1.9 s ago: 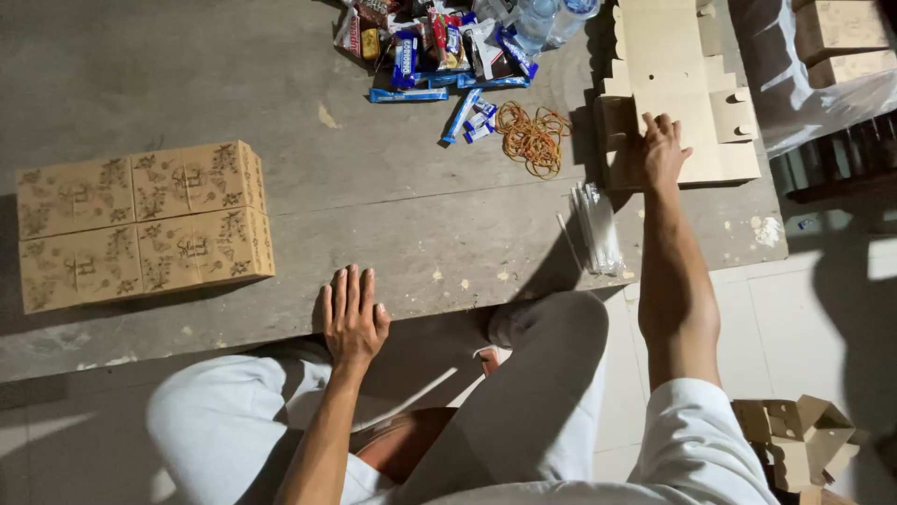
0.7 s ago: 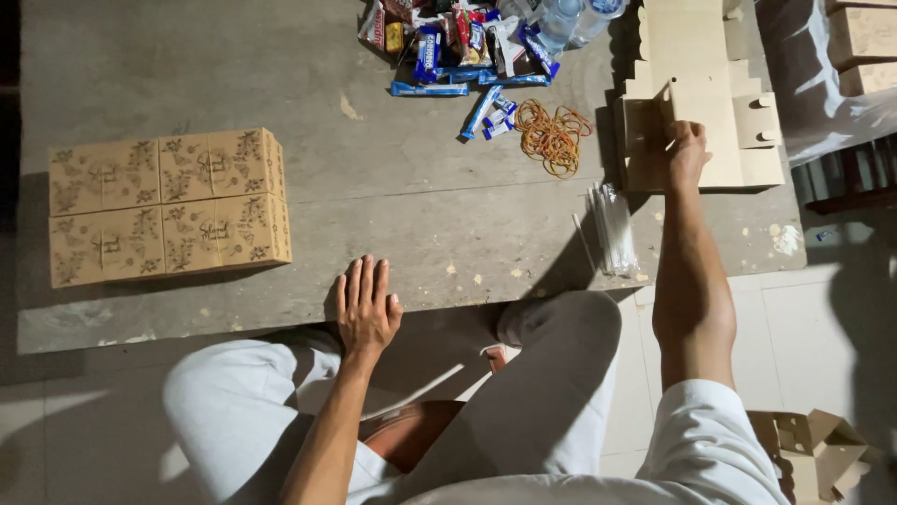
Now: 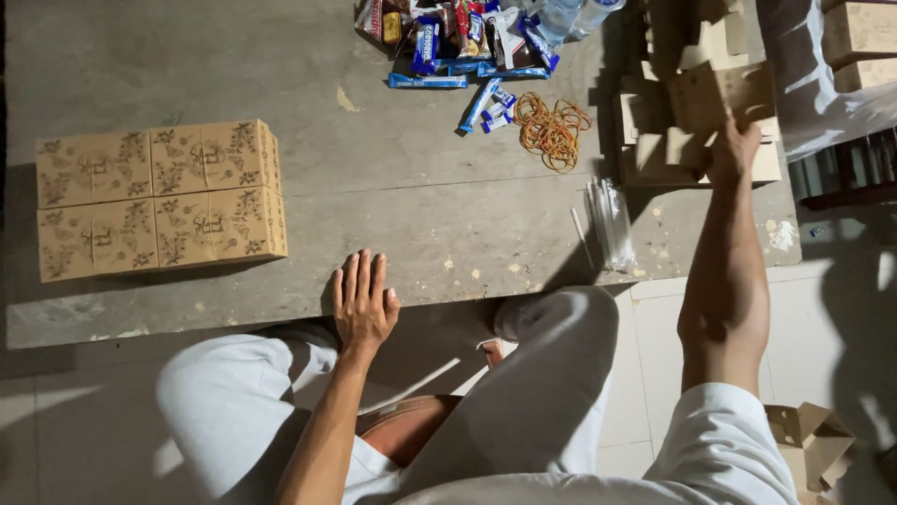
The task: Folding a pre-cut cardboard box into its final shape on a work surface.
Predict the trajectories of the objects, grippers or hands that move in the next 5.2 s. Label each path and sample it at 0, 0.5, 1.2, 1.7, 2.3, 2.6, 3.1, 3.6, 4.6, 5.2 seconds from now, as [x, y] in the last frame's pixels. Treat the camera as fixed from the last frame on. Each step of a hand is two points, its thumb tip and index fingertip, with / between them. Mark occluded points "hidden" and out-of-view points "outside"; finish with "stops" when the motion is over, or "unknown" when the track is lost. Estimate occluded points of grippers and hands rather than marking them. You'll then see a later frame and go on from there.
pre-cut kraft cardboard box blank: [708, 63] [701, 69] [851, 33] [592, 135] [405, 199] [401, 194] [395, 213] [394, 218] [398, 218] [399, 212]
left hand: [389, 290]/[382, 255] [388, 289]/[379, 253] [384, 290]/[376, 256] [389, 293]/[396, 276] [368, 282]/[348, 269] [365, 285]/[350, 268] [331, 300]/[323, 278] [399, 321]/[390, 285] [333, 293]/[331, 285] [432, 316]/[435, 286]
right hand: [724, 102]/[725, 113] [701, 122]/[695, 134] [874, 66]/[844, 79] [562, 190]/[560, 160] [442, 298]/[431, 265] [468, 288]/[476, 246] [443, 310]/[443, 261] [447, 305]/[439, 272] [484, 275]/[481, 263] [474, 252]/[493, 229]

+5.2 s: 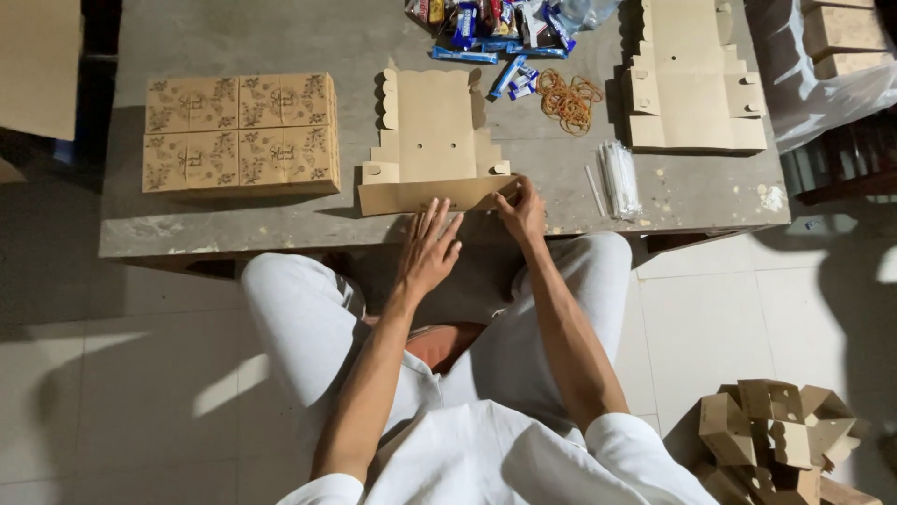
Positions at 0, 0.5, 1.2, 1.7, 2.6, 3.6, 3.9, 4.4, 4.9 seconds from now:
left hand: [459, 241]/[463, 213] [453, 259]/[460, 215] [441, 251]/[449, 213] [443, 248]/[450, 215] [433, 247]/[442, 213] [385, 239]/[385, 214] [381, 239]/[389, 210] [387, 243]/[385, 214] [388, 245]/[385, 213]
right hand: [495, 193]/[512, 176] [487, 199]/[507, 171] [457, 229]/[453, 209] [462, 232]/[456, 209] [451, 231]/[455, 207] [408, 244]/[392, 217] [397, 238]/[394, 208] [420, 227]/[420, 209] [468, 222]/[466, 209]

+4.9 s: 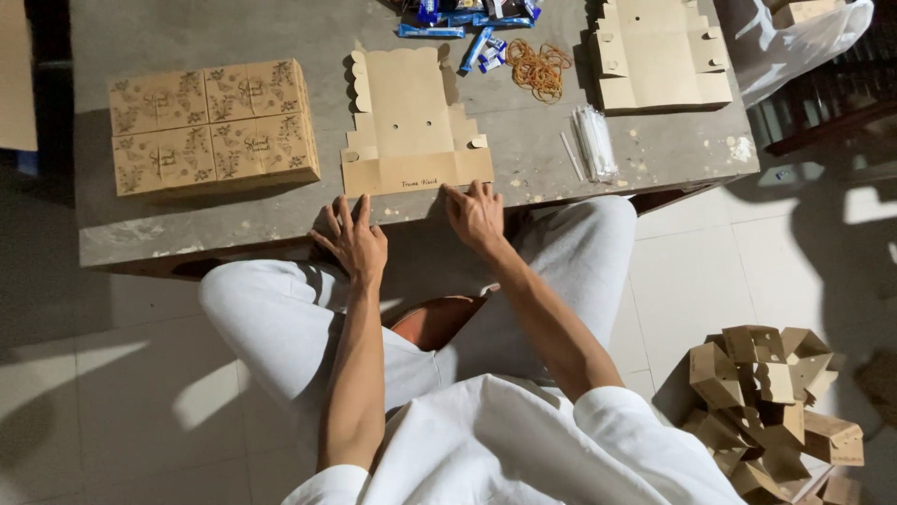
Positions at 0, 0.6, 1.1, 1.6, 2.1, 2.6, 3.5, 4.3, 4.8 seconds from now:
pre-cut kraft cardboard box blank: [412, 125] [411, 126] [413, 125] [417, 138] [420, 152] [419, 158] [415, 149] stops
left hand: [371, 231]/[365, 199] [371, 228]/[364, 199] [380, 225]/[367, 200] [388, 230]/[372, 203] [385, 229]/[380, 206] [385, 230]/[385, 200] [358, 187]/[346, 193] [434, 210]/[438, 185] [441, 219]/[441, 200]
right hand: [448, 201]/[445, 188] [482, 192]/[483, 184] [483, 206]/[482, 176] [460, 217]/[473, 189] [473, 218]/[471, 188] [480, 213]/[470, 189] [485, 171]/[492, 170] [478, 173]/[486, 157] [466, 183]/[468, 163]

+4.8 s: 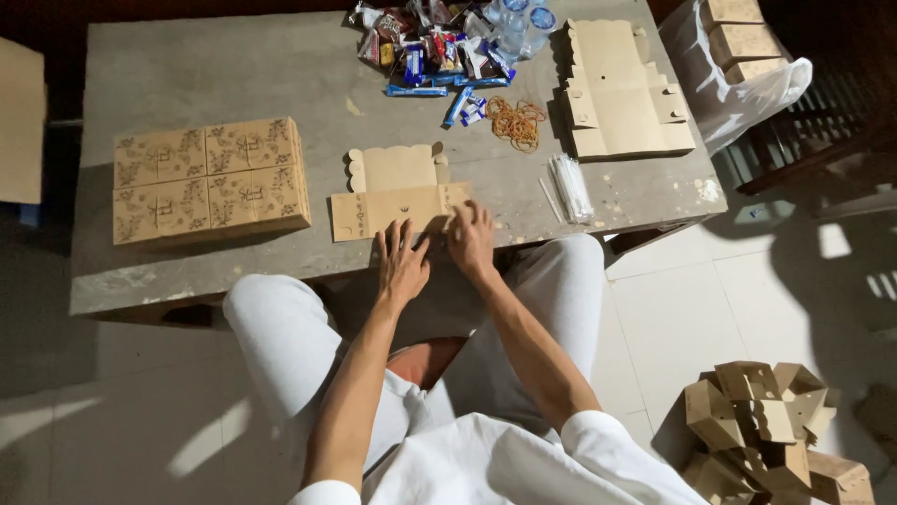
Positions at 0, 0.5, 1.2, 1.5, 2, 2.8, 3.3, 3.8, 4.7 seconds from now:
left hand: [429, 259]/[429, 241] [428, 261]/[429, 239] [386, 259]/[389, 240] [374, 257]/[374, 239] [374, 270]/[371, 241] [372, 259]/[375, 238] [372, 256]/[375, 238] [372, 255]/[375, 239] [399, 256]/[389, 234]
right hand: [453, 225]/[453, 207] [436, 239]/[429, 222] [431, 243]/[428, 225] [417, 244]/[419, 228] [380, 258]/[376, 237] [420, 244]/[418, 234] [449, 238]/[447, 230] [459, 235]/[462, 226] [468, 230]/[470, 224]

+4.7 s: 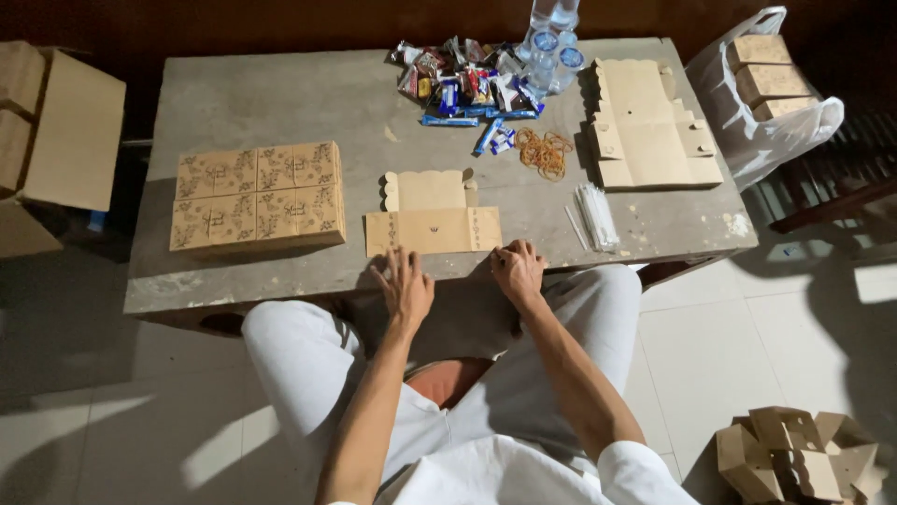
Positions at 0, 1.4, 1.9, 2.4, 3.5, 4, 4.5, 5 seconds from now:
left hand: [424, 278]/[416, 256] [400, 256]/[397, 253] [396, 231]/[398, 207] [409, 215]/[431, 186] [403, 219]/[430, 179] [403, 223]/[427, 195] [402, 225]/[426, 195] [410, 214]/[418, 193]
right hand: [492, 256]/[494, 251] [489, 243]/[497, 246] [473, 216]/[459, 184] [460, 221]/[434, 198] [480, 221]/[426, 189] [469, 220]/[432, 205] [472, 228]/[437, 210] [468, 217]/[422, 193]

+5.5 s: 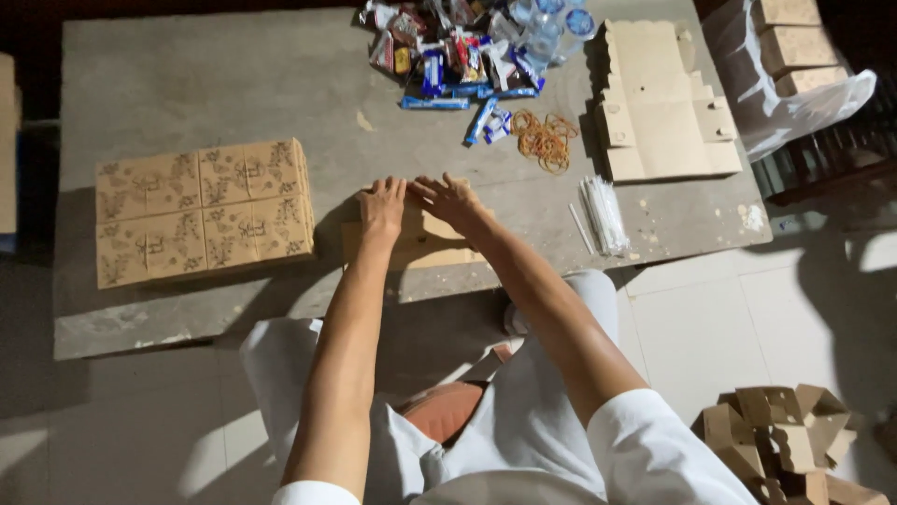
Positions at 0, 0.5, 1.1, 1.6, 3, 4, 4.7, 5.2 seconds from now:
left hand: [387, 221]/[402, 184] [390, 221]/[403, 185] [386, 226]/[401, 190] [380, 222]/[395, 192] [425, 215]/[421, 187] [392, 217]/[368, 190] [426, 310]/[426, 288] [444, 308]/[445, 281]
right hand: [453, 214]/[418, 198] [458, 222]/[419, 198] [462, 221]/[427, 188] [461, 216]/[439, 184] [472, 227]/[451, 181] [477, 242]/[454, 179] [475, 244]/[458, 179] [452, 212]/[452, 200]

